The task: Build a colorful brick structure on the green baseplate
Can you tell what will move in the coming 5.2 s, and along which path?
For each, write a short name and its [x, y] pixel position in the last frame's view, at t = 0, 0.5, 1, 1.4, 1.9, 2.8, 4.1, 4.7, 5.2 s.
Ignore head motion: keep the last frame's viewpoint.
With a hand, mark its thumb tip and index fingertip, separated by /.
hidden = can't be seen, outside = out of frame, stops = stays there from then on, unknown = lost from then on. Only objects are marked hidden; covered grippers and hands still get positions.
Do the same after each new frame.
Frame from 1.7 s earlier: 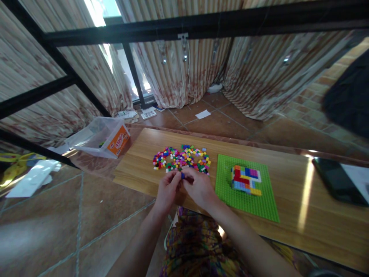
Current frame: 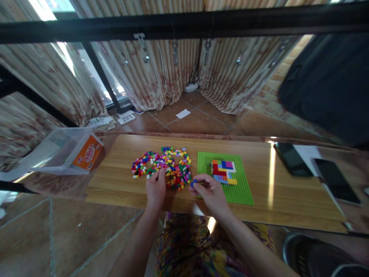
small blue brick: [193, 183] [242, 183] [236, 171] [235, 171] [236, 171] [237, 171] [237, 172] [239, 180] [240, 175]
small blue brick: hidden [179, 178] [217, 176] hidden hidden hidden hidden [237, 174] [233, 174]
right hand: [193, 183]/[194, 181] [243, 186]/[244, 184] [237, 172]/[235, 171] [237, 173]/[234, 171] [237, 173]/[235, 171] [236, 171]/[236, 172] [237, 170]/[236, 172] [241, 182]/[236, 180] [239, 176]/[234, 174]

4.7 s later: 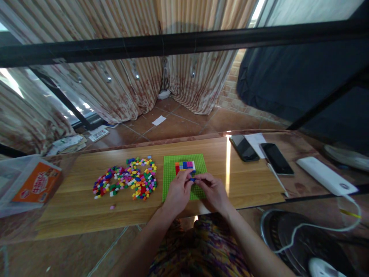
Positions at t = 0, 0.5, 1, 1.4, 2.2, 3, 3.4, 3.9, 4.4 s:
small blue brick: hidden hidden hidden hidden hidden hidden [140, 193] [138, 203] [138, 199]
left hand: [191, 181]/[194, 171] [186, 179]/[189, 173] [187, 183]/[191, 173] [189, 184]/[191, 173] [121, 180]/[122, 173] [115, 182]/[117, 177] [146, 194]/[148, 193] [139, 204]/[144, 206] [139, 200]/[140, 199]
right hand: [196, 181]/[194, 179] [197, 174]/[193, 174] [194, 174]/[194, 172] [194, 172]/[195, 171] [199, 173]/[200, 172] [199, 172]/[201, 172] [143, 194]/[144, 188] [140, 196]/[140, 199] [144, 188]/[140, 186]

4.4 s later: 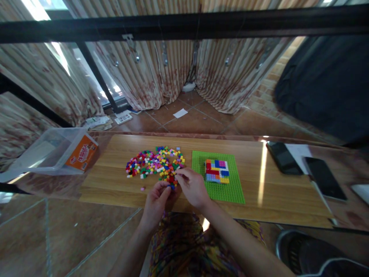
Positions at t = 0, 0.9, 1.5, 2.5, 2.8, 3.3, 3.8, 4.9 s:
small blue brick: [172, 186] [222, 178] [225, 175] stops
left hand: [173, 187]/[171, 186] [220, 187]/[221, 176] [223, 189]/[220, 174] [221, 191]/[220, 175] [195, 191]/[196, 182] [163, 182]/[164, 178] [158, 172]/[160, 171] [167, 169]/[167, 170]
right hand: [177, 176]/[172, 174] [230, 177]/[226, 176] [231, 174]/[230, 172] [230, 173]/[228, 173] [247, 173]/[243, 174] [239, 179]/[239, 178] [240, 179]/[240, 179] [240, 176]/[238, 177]

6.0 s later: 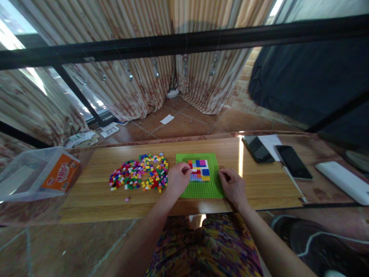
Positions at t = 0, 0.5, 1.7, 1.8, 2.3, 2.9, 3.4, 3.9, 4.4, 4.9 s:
left hand: [190, 171]/[191, 172] [191, 170]/[190, 168] [140, 193]/[141, 191] [135, 195]/[135, 193] [126, 200]/[126, 195] [128, 185]/[131, 180] [128, 184]/[132, 181] [128, 184]/[131, 181] [129, 183]/[131, 180] [152, 187]/[154, 183]
right hand: [220, 172]/[218, 173] [220, 173]/[218, 174] [193, 179]/[192, 169] [194, 179]/[193, 169] [189, 182]/[187, 173] [151, 189]/[151, 188] [149, 175]/[152, 175] [149, 174]/[151, 173] [147, 177]/[146, 178] [200, 177]/[200, 175]

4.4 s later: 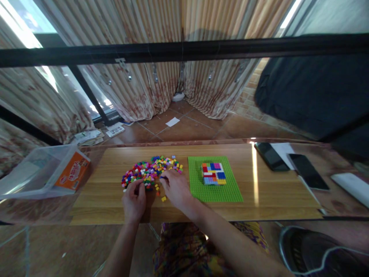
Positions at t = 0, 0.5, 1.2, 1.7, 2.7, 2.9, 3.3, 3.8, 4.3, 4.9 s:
left hand: [143, 184]/[144, 181] [169, 190]/[170, 186] [215, 193]/[217, 174] [217, 194]/[215, 175] [165, 197]/[162, 187] [163, 197]/[163, 191] [158, 192]/[161, 186] [159, 195]/[161, 186] [151, 194]/[148, 186] [150, 191]/[146, 183]
right hand: [163, 180]/[161, 180] [217, 182]/[215, 180] [225, 176]/[222, 174] [219, 170]/[219, 169] [225, 187]/[221, 185] [202, 205]/[197, 204] [189, 196]/[188, 193] [177, 192]/[175, 191] [184, 173]/[184, 171] [177, 176]/[176, 177]

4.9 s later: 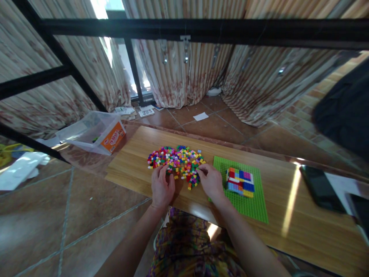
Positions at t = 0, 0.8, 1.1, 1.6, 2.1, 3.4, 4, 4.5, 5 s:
small pink brick: [197, 169] [209, 193] [200, 194] [177, 177] hidden hidden hidden hidden hidden
small yellow brick: hidden hidden hidden hidden [202, 162] [244, 180] [245, 179] [239, 179] [241, 180]
left hand: [171, 175]/[169, 166] [209, 195]/[211, 198] [200, 197]/[201, 201] [176, 180]/[177, 178] [176, 182]/[180, 177] [164, 179]/[162, 173] stops
right hand: [199, 170]/[198, 170] [212, 196]/[209, 193] [204, 195]/[199, 196] [201, 171]/[198, 172] [204, 164]/[203, 164] [245, 181]/[241, 183] [249, 179]/[246, 179] [244, 177]/[249, 172] unknown

